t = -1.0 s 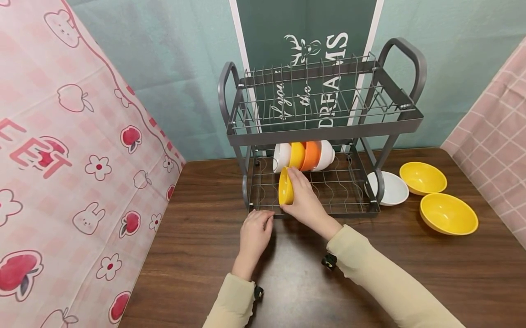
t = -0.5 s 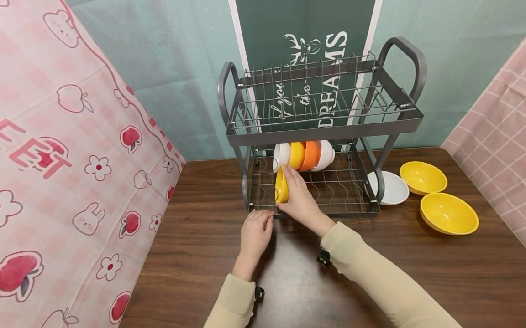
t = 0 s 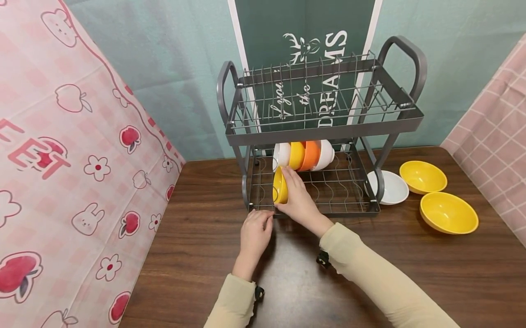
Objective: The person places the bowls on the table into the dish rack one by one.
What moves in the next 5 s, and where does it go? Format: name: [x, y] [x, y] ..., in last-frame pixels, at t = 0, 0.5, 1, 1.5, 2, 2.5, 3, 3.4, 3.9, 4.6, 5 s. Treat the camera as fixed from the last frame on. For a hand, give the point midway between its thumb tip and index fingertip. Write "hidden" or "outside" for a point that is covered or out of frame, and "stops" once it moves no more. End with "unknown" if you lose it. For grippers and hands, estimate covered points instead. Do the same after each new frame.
right hand: [284, 187] [284, 188] [290, 186] [308, 181] [341, 175] [402, 175] [433, 196] [433, 216] [435, 228] [437, 229] [438, 224]

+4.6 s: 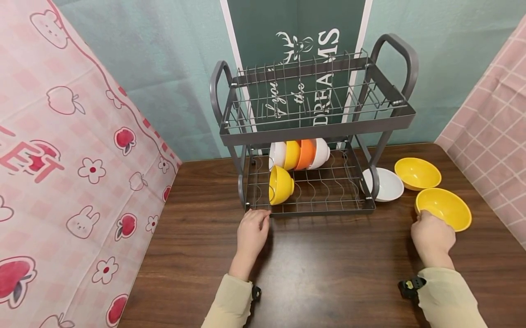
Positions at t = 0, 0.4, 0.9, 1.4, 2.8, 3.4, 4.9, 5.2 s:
yellow bowl: [444, 209] [445, 206] [440, 193] [426, 182] [360, 192] [332, 202] [312, 204] [312, 203]
left hand: [274, 216] [274, 216] [274, 216] [274, 216] [293, 218] [308, 208] [301, 210] [301, 210]
right hand: [432, 224] [433, 219] [427, 207] [413, 198] [354, 212] [330, 222] [319, 217] [330, 216]

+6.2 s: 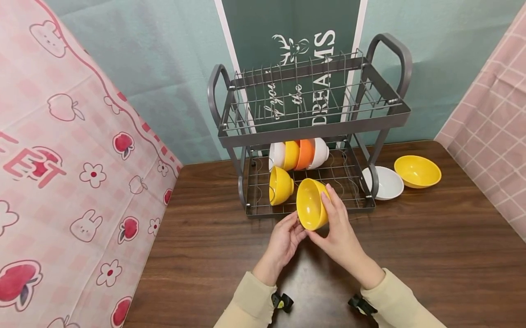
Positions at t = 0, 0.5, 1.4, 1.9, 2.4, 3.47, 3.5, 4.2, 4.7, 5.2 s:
yellow bowl: [313, 204] [311, 196] [305, 185] [301, 185] [297, 184] stops
left hand: [307, 214] [294, 205] [272, 210] [274, 215] stops
right hand: [320, 215] [319, 205] [310, 191] [305, 190] [300, 188] [295, 188] [295, 188] [295, 190] [294, 190] [308, 184]

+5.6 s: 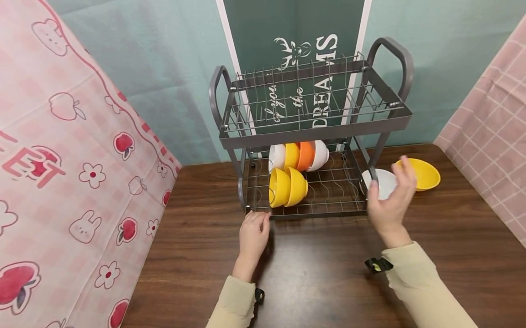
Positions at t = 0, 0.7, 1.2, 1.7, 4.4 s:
white bowl: [382, 184] [382, 184] [383, 186] [382, 185] [411, 183]
right hand: [392, 174] [403, 191] [396, 195] [403, 193] [429, 196]

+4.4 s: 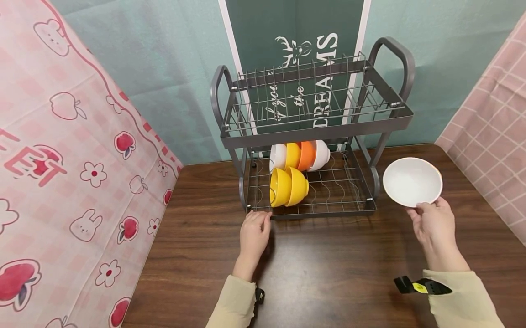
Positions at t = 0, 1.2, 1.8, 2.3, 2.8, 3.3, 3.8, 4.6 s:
white bowl: [413, 182] [353, 190] [321, 203] [314, 203] [311, 203] [315, 206] [317, 203] [325, 189]
left hand: [274, 217] [289, 212] [304, 208] [300, 209] [303, 214] [310, 220] [310, 218] [286, 215]
right hand: [431, 196] [378, 200] [348, 212] [341, 210] [333, 208] [327, 213] [327, 210] [332, 192]

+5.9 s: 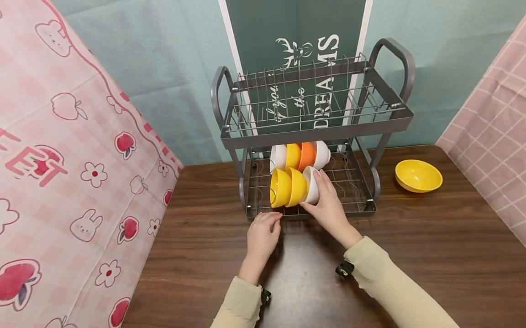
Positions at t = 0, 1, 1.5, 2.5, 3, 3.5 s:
right hand: [313, 188] [312, 189] [312, 189] [350, 178] [398, 168] [411, 173]

